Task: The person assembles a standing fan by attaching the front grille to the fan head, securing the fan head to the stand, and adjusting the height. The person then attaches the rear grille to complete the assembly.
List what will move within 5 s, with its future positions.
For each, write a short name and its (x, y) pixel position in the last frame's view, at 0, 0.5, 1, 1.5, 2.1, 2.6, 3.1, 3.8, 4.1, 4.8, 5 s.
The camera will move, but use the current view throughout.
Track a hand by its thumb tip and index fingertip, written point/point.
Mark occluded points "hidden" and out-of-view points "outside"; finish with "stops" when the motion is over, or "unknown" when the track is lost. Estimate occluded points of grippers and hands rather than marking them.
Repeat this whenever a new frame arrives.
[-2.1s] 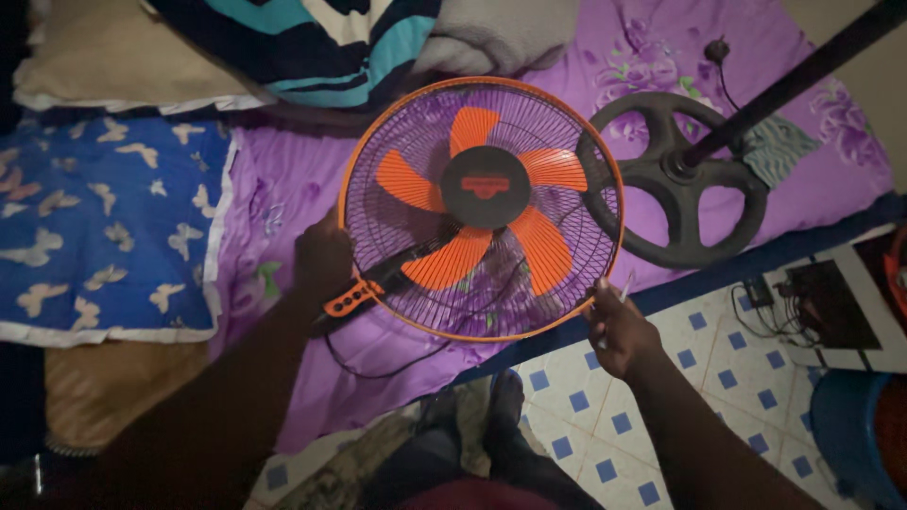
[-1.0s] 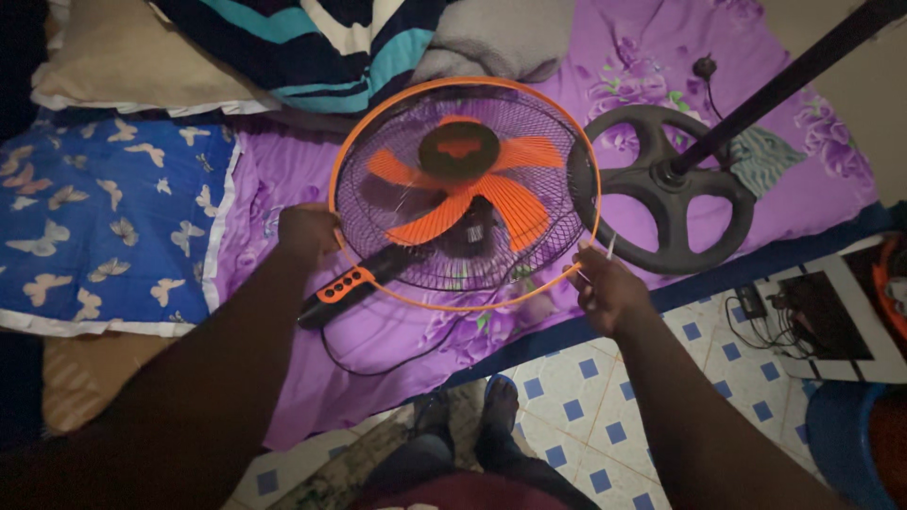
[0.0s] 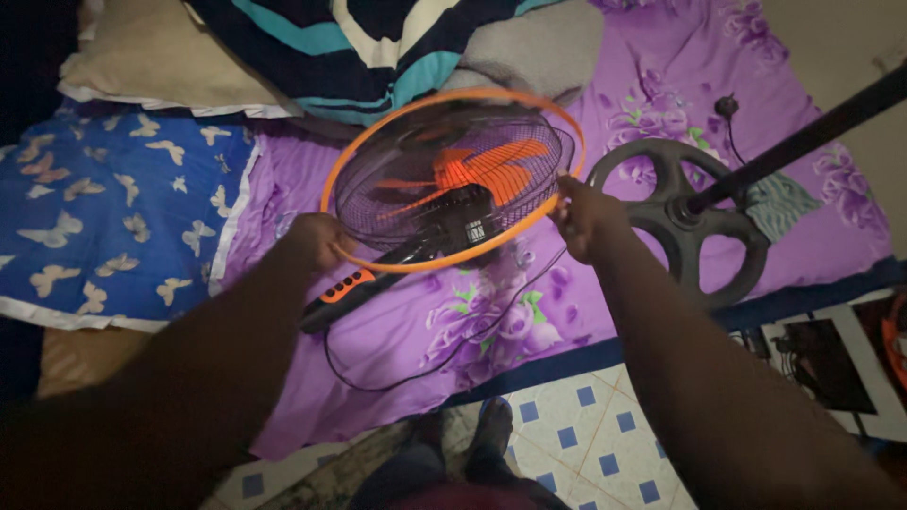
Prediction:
front wire grille with orange rim: (452, 174) (455, 191) (463, 215) (457, 215) (463, 212) (461, 192) (461, 184) (450, 157) (432, 99) (279, 101) (282, 91)
fan head with orange blades and rear grille: (459, 203) (460, 216) (473, 236) (472, 243) (474, 232) (471, 222) (469, 223) (467, 218) (464, 220) (589, 163) (668, 97)
small clear-handled screwdriver: hidden hidden hidden hidden (609, 253) (595, 210) hidden hidden hidden hidden hidden
left hand: (347, 257)/(340, 247) (361, 264)/(352, 256) (367, 279)/(348, 266) (354, 279)/(312, 246) (386, 269)/(388, 198) (388, 250)/(401, 198) (410, 242)/(419, 185) (382, 172)/(390, 124) (326, 108)/(322, 89) (147, 72)/(117, 68) (128, 82)/(96, 82)
right hand: (562, 179)/(559, 190) (567, 232)/(561, 233) (584, 310)/(582, 303) (580, 300)/(586, 301) (582, 296)/(588, 278) (568, 218)/(571, 234) (607, 187)/(571, 225) (547, 221)/(543, 240) (530, 254)/(522, 255) (676, 233)/(672, 220) (792, 201)/(785, 194)

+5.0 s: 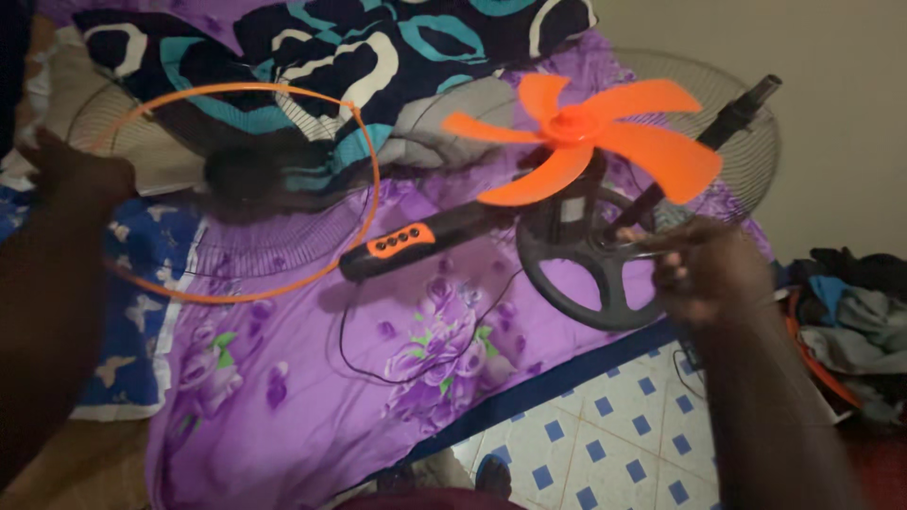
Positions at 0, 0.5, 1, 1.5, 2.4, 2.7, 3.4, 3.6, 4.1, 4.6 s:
front wire grille with orange rim: (234, 190) (466, 105) stops
fan head with orange blades and rear grille: (567, 167) (651, 125) (626, 112) (805, 67) outside outside outside outside outside outside
small clear-handled screwdriver: hidden hidden (899, 166) outside outside (841, 125) (788, 106) (803, 84) outside (761, 6)
left hand: (76, 202)/(43, 206) (377, 209)/(372, 198) (526, 283)/(547, 311) (677, 258)/(660, 251) outside outside outside outside outside outside
right hand: (682, 233)/(676, 228) (821, 187)/(816, 196) (881, 119)/(845, 133) outside outside/(878, 136) (811, 135)/(790, 126) (770, 73)/(753, 58) (795, 49)/(761, 43) (777, 5)/(734, 3) (755, 18)/(715, 11)

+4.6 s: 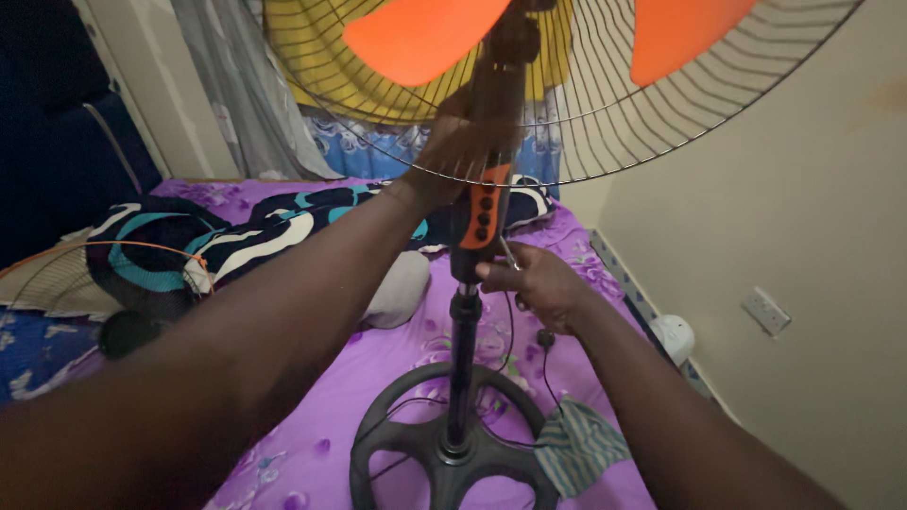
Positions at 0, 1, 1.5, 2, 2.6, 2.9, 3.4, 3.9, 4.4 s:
fan head with orange blades and rear grille: (505, 71) (488, 57) (474, 80) (490, 82) (498, 82) (485, 84) (475, 108) (481, 126) (465, 135)
small clear-handled screwdriver: (510, 256) (503, 262) hidden hidden hidden (529, 246) (522, 237) (522, 263) (521, 288)
left hand: (511, 130)/(512, 101) (502, 133)/(495, 109) (499, 153)/(505, 131) (499, 172)/(485, 164) (526, 224)/(488, 179) (504, 236)/(504, 221) (533, 172)/(516, 171) (519, 197)/(499, 162) (513, 193)/(495, 174)
right hand: (480, 272)/(475, 255) (465, 281)/(475, 269) (462, 271)/(471, 260) (468, 262)/(473, 240) (468, 259)/(498, 235) (481, 280)/(494, 239) (486, 274)/(495, 246) (478, 313)/(465, 281) (493, 313)/(485, 293)

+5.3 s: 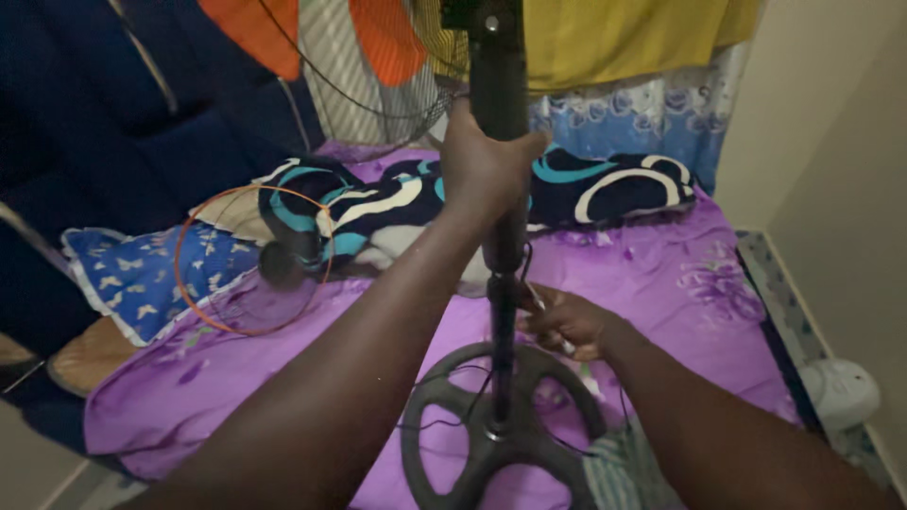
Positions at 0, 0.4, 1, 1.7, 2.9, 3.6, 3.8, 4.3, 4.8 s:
fan head with orange blades and rear grille: (493, 64) (486, 72) (477, 72) (490, 101) (518, 98) (523, 103) (521, 105) (534, 90) (535, 92)
small clear-handled screwdriver: (553, 326) (517, 290) (502, 318) (491, 319) (501, 324) (509, 316) (508, 324) (526, 340) (509, 300)
black fan stand with round base: (500, 425) (493, 432) (448, 423) (433, 437) stops
left hand: (548, 133)/(496, 106) (523, 124)/(502, 88) (510, 122)/(499, 94) (511, 201)/(507, 167) (515, 228)/(526, 231) (522, 239)/(525, 237) (522, 246)/(525, 238) (530, 254)/(535, 227) (531, 261)/(530, 236)
right hand: (521, 329)/(494, 286) (481, 306)/(489, 297) (453, 327)/(480, 314) (481, 342)/(496, 318) (489, 319)/(498, 304) (519, 318)/(514, 314) (512, 323)/(504, 307) (532, 311)/(519, 304) (520, 312)/(522, 318)

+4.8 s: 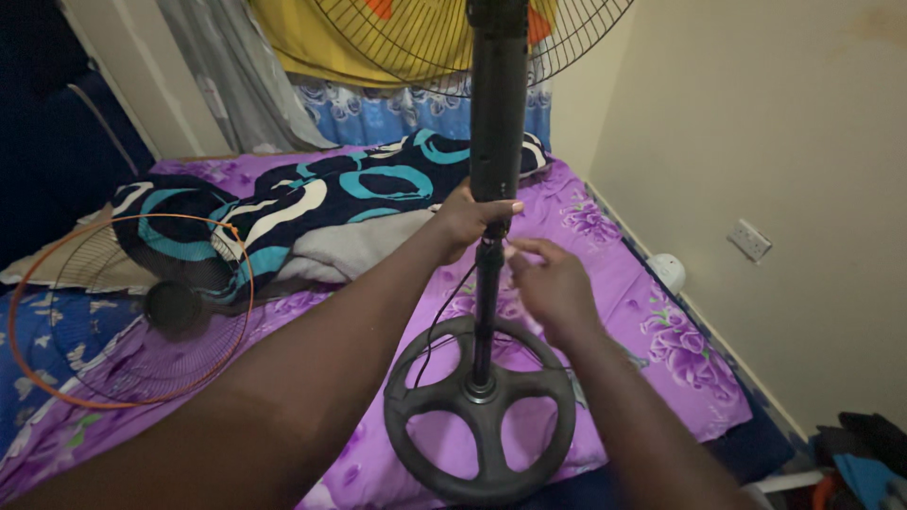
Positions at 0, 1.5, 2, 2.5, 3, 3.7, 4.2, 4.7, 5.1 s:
fan head with orange blades and rear grille: (497, 68) (507, 76) (497, 73) (485, 83) (487, 71) (496, 75) stops
small clear-handled screwdriver: (510, 248) (516, 256) (518, 261) (506, 270) (507, 276) (527, 284) (516, 267) (531, 273) (514, 265)
left hand: (521, 211)/(508, 193) (522, 185)/(507, 148) (527, 121)/(512, 109) (514, 133)/(508, 126) (518, 138)/(499, 117) (511, 215)/(503, 206) (496, 232)/(499, 210) (485, 255)/(498, 218) (486, 263)/(496, 223)
right hand: (525, 254)/(523, 261) (520, 259)/(521, 262) (525, 261)/(525, 267) (510, 279)/(511, 278) (514, 291)/(514, 294) (533, 264)/(527, 275) (531, 271)/(530, 276) (529, 279)/(543, 280) (520, 278)/(526, 288)

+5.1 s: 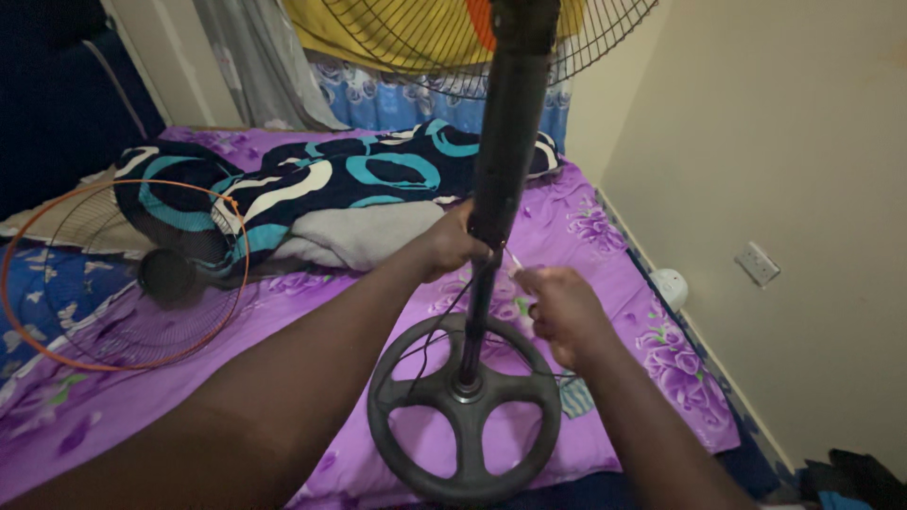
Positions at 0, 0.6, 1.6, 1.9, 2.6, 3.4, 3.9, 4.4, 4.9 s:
fan head with orange blades and rear grille: (516, 71) (520, 67) (516, 70) (513, 65) (508, 63) (507, 56) (505, 59) (504, 57) (504, 50)
small clear-handled screwdriver: (516, 264) (531, 279) (521, 265) (528, 268) (523, 256) stops
left hand: (487, 260)/(500, 220) (488, 269)/(500, 223) (536, 178)/(526, 148) (533, 164)/(499, 138) (535, 161)/(502, 132) (534, 167)/(508, 137) stops
right hand: (521, 277)/(526, 288) (532, 261)/(531, 277) (531, 270)/(530, 279) (523, 276)/(537, 272) (532, 269)/(534, 271) (524, 254)/(530, 270) (529, 247)/(527, 270) stops

